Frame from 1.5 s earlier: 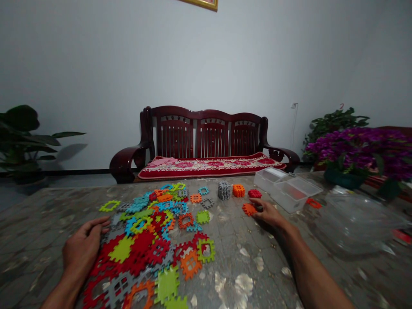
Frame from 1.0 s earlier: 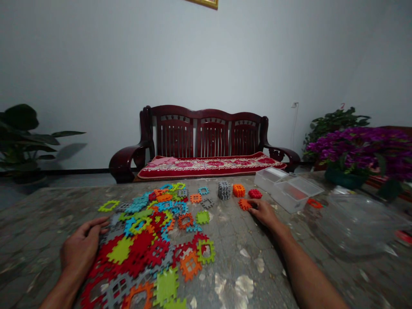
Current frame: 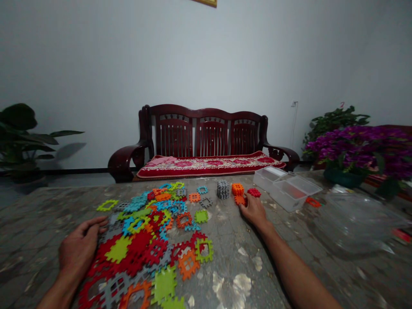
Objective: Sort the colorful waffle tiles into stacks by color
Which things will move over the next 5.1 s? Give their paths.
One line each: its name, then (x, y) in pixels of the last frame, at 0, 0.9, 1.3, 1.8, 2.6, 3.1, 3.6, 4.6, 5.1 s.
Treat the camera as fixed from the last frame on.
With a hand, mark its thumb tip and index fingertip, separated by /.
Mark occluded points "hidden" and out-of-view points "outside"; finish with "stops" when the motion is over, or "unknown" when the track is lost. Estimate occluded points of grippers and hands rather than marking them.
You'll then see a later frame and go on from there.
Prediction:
red frame waffle tile: (198, 239) (198, 239) (198, 239) (198, 239) (202, 233) (212, 212) (208, 213) (207, 214) (257, 189)
green frame waffle tile: (204, 250) (204, 250) (204, 250) (204, 250) (207, 247) (211, 223) (216, 218) (220, 219) (221, 219)
left hand: (97, 222)/(105, 220) (97, 223)/(105, 220) (98, 223)/(106, 219) (97, 224)/(105, 219) (97, 225)/(106, 219) (97, 223)/(105, 219) (97, 223)/(104, 219) (99, 221)/(103, 217) (120, 225)/(125, 215)
right hand: (241, 204)/(242, 195) (242, 202)/(247, 193) (243, 204)/(244, 195) (234, 208)/(231, 204) (210, 243)/(202, 230) (214, 219)/(206, 210) (216, 214)/(212, 205) (209, 221)/(206, 209) (253, 189)/(261, 183)

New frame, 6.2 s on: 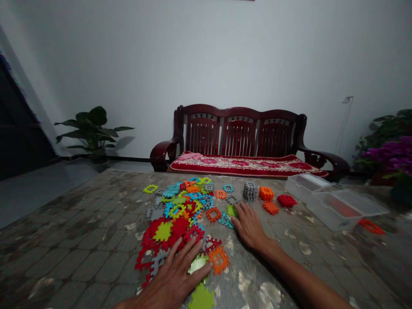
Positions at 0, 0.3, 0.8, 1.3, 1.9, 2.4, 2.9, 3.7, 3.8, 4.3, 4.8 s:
pile of colorful waffle tiles: (184, 225) (185, 219) (189, 220) (188, 218) (193, 220) (200, 217) (200, 220) (198, 223) (197, 222) (194, 221) (192, 220)
left hand: outside/(213, 266) (214, 278)/(225, 239) (211, 198)/(209, 185) (170, 187)/(166, 187) (194, 177)/(193, 176) (211, 184)/(208, 184) (217, 177)/(217, 190) (227, 199)/(224, 202) (225, 204)/(221, 207) (175, 267)/(184, 222) (175, 275)/(180, 236)
right hand: (233, 218)/(233, 206) (232, 217)/(229, 210) (236, 213)/(233, 205) (230, 217)/(228, 207) (229, 217)/(227, 206) (225, 219)/(228, 205) (229, 215)/(226, 207) (231, 215)/(231, 205) (232, 214)/(231, 206) (233, 212)/(231, 208) (212, 235)/(213, 212)

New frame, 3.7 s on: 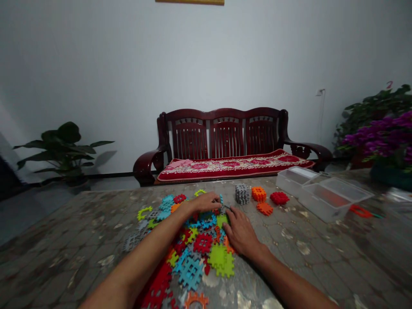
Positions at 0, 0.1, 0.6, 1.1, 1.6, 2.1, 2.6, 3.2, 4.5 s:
pile of colorful waffle tiles: (191, 239) (189, 239) (185, 239) (182, 238) (186, 232) (185, 231) (185, 229) stops
solid gray waffle tile: hidden hidden hidden hidden hidden hidden hidden (221, 223) (221, 213)
left hand: (219, 207)/(217, 210) (218, 213)/(214, 216) (165, 303)/(172, 244) outside/(169, 262) (184, 277)/(200, 249) (213, 231)/(219, 223) outside/(236, 280) (222, 244)/(220, 241) (231, 248)/(235, 245)
right hand: (225, 223)/(224, 212) (226, 223)/(224, 213) (227, 221)/(224, 216) (205, 252)/(205, 224) (213, 239)/(208, 223) (224, 218)/(218, 215) (230, 218)/(226, 210) (229, 216)/(223, 217) (235, 210)/(227, 212)

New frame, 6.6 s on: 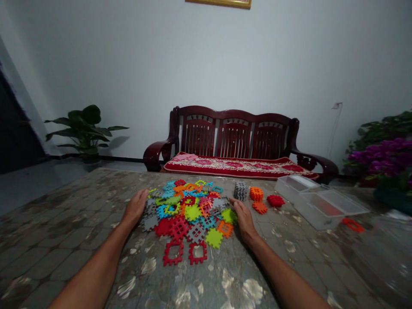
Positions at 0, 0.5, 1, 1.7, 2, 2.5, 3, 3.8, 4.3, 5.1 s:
gray lattice waffle tile: hidden (221, 206) (221, 206) (221, 204) (232, 203) (239, 210) (238, 210) (238, 211) (249, 189) (242, 184)
right hand: (234, 201)/(227, 200) (230, 211)/(228, 202) (230, 215)/(226, 203) (221, 208)/(220, 208) (234, 199)/(231, 199) (244, 215)/(239, 202) (242, 218)/(241, 204) (241, 219)/(239, 204) (249, 196)/(255, 186) (242, 187)/(250, 179)

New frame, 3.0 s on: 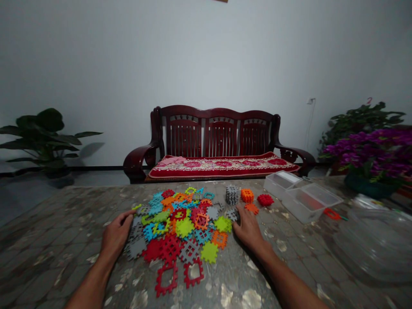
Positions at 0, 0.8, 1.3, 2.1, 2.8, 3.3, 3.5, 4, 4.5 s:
gray lattice waffle tile: (231, 215) (231, 216) (240, 193) (233, 188) stops
solid gray waffle tile: (212, 212) (212, 212) (212, 212) (212, 212) (213, 212) (231, 217) (233, 217) stops
right hand: (235, 222)/(234, 207) (235, 223)/(232, 208) (241, 199)/(246, 188) (233, 191)/(240, 182) (214, 221)/(214, 202) (240, 222)/(232, 205) (239, 223)/(236, 206) (238, 223)/(238, 206) (239, 222)/(239, 206)

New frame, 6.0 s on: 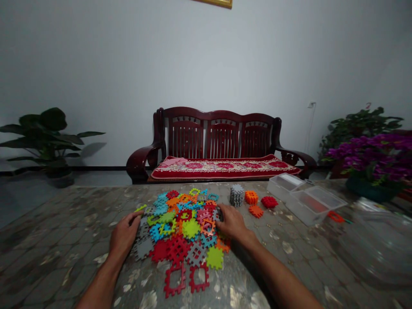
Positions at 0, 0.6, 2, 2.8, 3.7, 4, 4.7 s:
gray window waffle tile: (218, 214) (238, 218) (237, 185) stops
orange arch frame waffle tile: (207, 227) (207, 227) (207, 227) (208, 228) (246, 228) (248, 228) (254, 196)
right hand: (218, 222)/(216, 206) (246, 225)/(238, 209) (238, 189)/(242, 181) (213, 226)/(214, 225) (248, 223)/(246, 213) (251, 236)/(249, 222) (258, 199)/(261, 189)

